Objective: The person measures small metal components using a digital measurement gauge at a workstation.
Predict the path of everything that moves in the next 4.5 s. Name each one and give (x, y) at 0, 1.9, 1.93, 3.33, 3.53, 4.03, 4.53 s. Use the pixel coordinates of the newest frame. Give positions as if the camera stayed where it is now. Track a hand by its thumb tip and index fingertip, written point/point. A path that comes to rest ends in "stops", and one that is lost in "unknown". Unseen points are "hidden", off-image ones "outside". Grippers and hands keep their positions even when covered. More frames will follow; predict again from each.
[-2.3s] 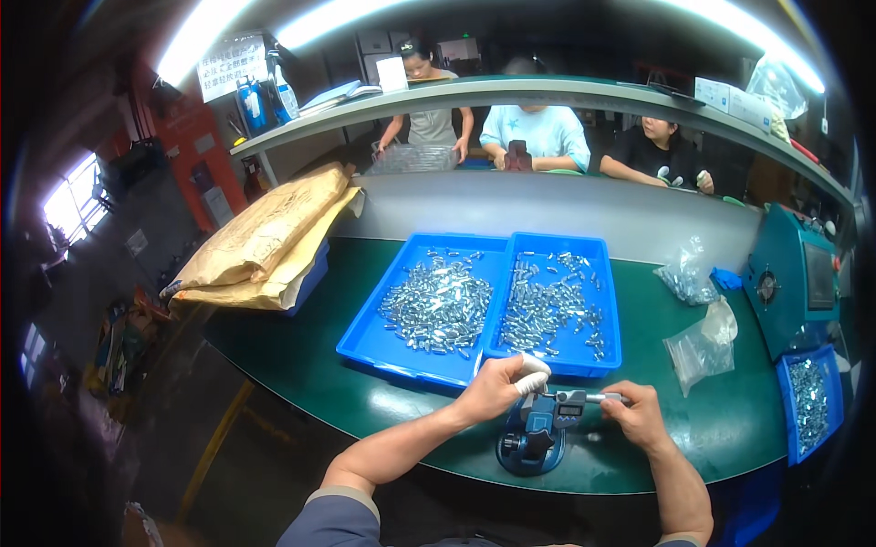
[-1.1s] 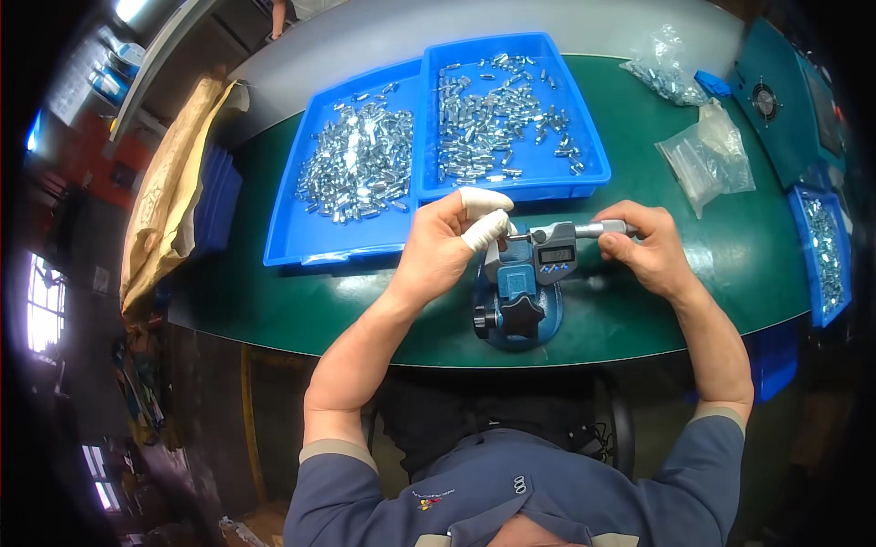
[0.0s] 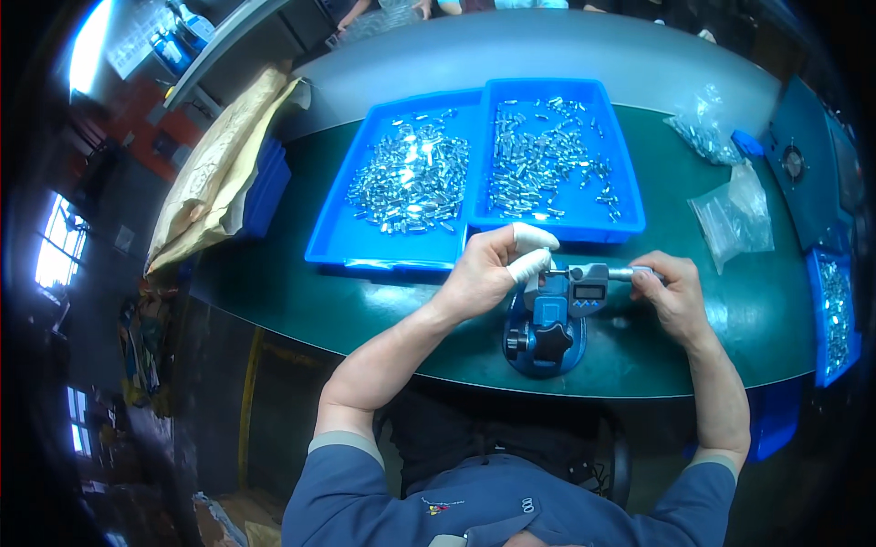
small silver metal part: (543, 271) (541, 263) (538, 263) (540, 260) (540, 258) (531, 250) hidden
left hand: (544, 256)/(554, 245) (540, 250)/(549, 239) (539, 249)/(548, 238) (535, 258)/(544, 240) (535, 257)/(544, 240) (527, 240)/(534, 223) (526, 199)/(529, 184)

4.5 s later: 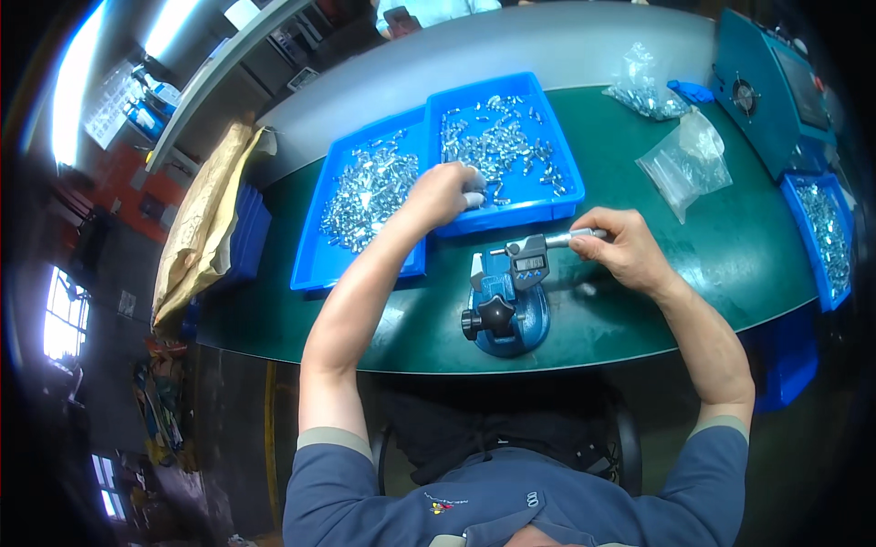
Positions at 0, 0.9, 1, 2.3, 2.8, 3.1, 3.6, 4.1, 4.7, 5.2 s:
small silver metal part: hidden (477, 218) (477, 223) (486, 246) (485, 246) (485, 246) (485, 245) (485, 244) (464, 225) hidden
left hand: (477, 198)/(478, 183) (468, 219)/(473, 209) (467, 220)/(473, 209) (478, 240)/(489, 229) (477, 239)/(489, 228) (478, 240)/(491, 230) (478, 239)/(491, 229) (481, 239)/(493, 225) (458, 220)/(465, 204) (392, 191)/(389, 178)

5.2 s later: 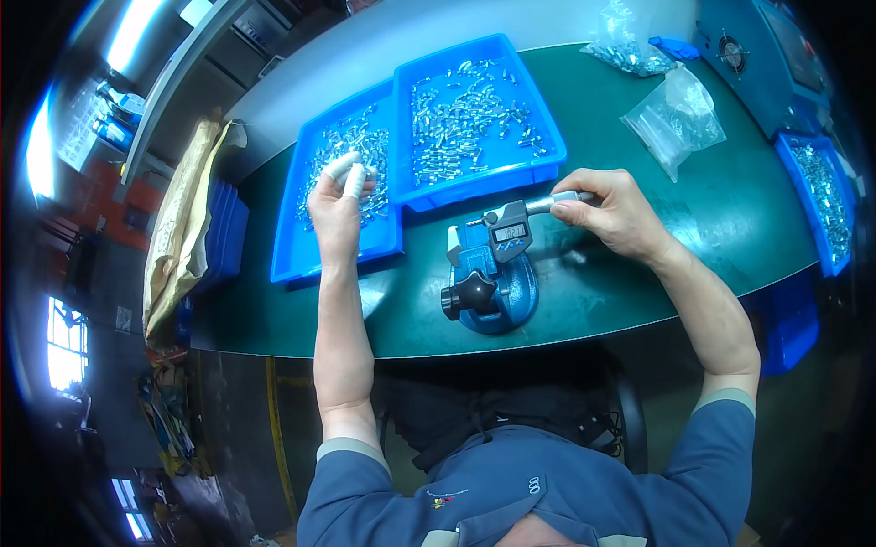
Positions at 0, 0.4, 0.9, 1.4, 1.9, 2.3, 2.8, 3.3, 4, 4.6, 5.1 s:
small silver metal part: hidden hidden hidden (460, 197) (461, 217) (461, 217) (461, 217) (461, 216) (408, 180) hidden hidden
left hand: (362, 168)/(358, 155) (436, 162)/(436, 145) (481, 158)/(482, 148) (449, 182)/(460, 180) (457, 200)/(466, 201) (456, 202)/(466, 201) (456, 203)/(465, 200) (452, 198)/(467, 197) (398, 175)/(399, 158) (479, 167)/(478, 158) (448, 193)/(452, 175)

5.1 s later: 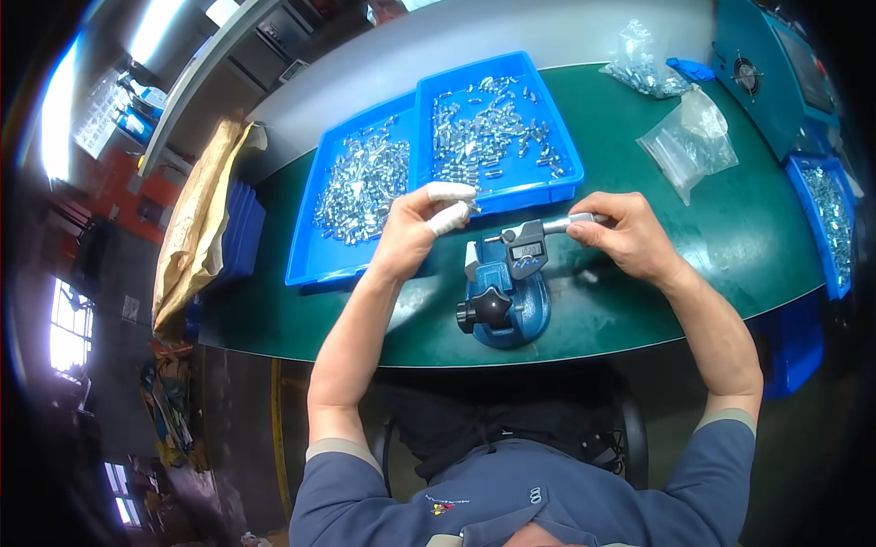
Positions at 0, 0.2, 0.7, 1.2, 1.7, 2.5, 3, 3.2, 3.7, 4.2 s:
small silver metal part: (472, 206) (476, 229) (477, 232) (479, 231) (479, 232) (478, 231) hidden hidden hidden hidden
small silver metal part: hidden hidden hidden hidden hidden hidden hidden hidden (479, 182) (468, 232)
left hand: (466, 210)/(471, 192) (468, 229)/(477, 212) (470, 234)/(486, 216) (473, 235)/(490, 217) (473, 232)/(488, 212) (478, 232)/(487, 212) (381, 163)/(370, 143) (469, 174)/(469, 159) (474, 190)/(475, 176) (461, 231)/(470, 212)

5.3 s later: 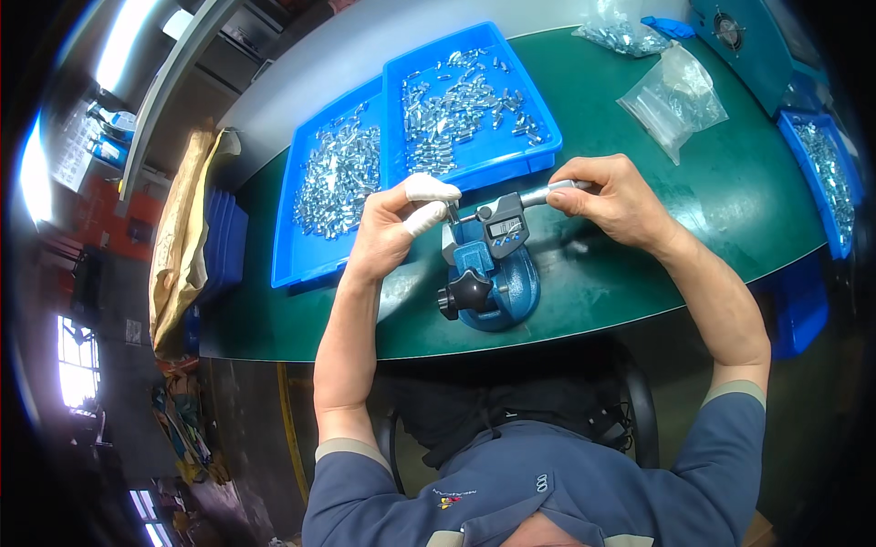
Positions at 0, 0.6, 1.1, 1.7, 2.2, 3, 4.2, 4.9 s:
small silver metal part: (452, 213) (452, 210) (451, 210) (420, 179) hidden hidden hidden hidden
small silver metal part: hidden hidden hidden hidden hidden (435, 199) (453, 209) (452, 210)
left hand: (445, 211)/(453, 198) (444, 209)/(457, 189) (446, 211)/(456, 187) (413, 183)/(414, 162) (451, 144)/(453, 128) (431, 206)/(429, 183) (445, 214)/(458, 190) (444, 206)/(456, 184)

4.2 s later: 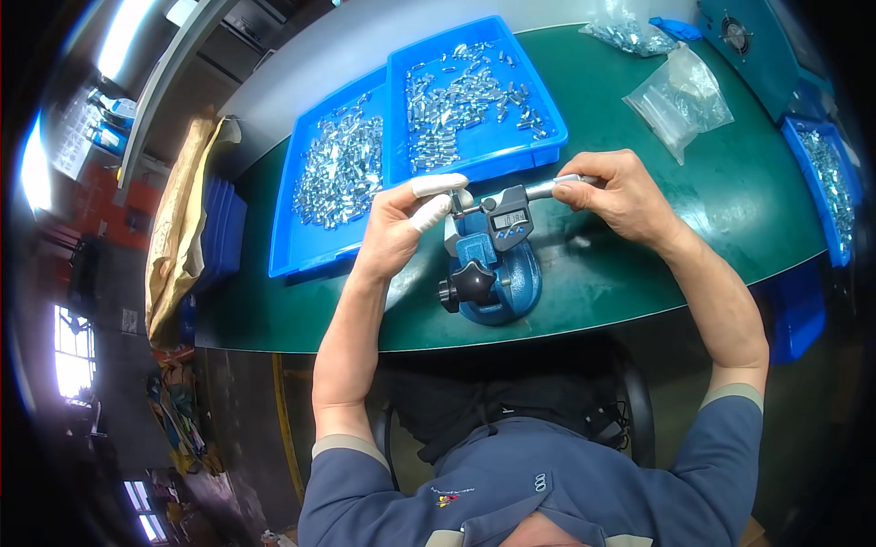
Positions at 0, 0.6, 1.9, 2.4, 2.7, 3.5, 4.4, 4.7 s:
small silver metal part: hidden hidden hidden hidden (454, 150) (453, 203) stops
left hand: (448, 205)/(461, 182) (447, 197)/(459, 176) (354, 135)/(346, 119) (468, 132)/(470, 120) (452, 162)/(454, 138) (448, 205)/(451, 182) (442, 195)/(454, 181) (449, 202)/(454, 181)

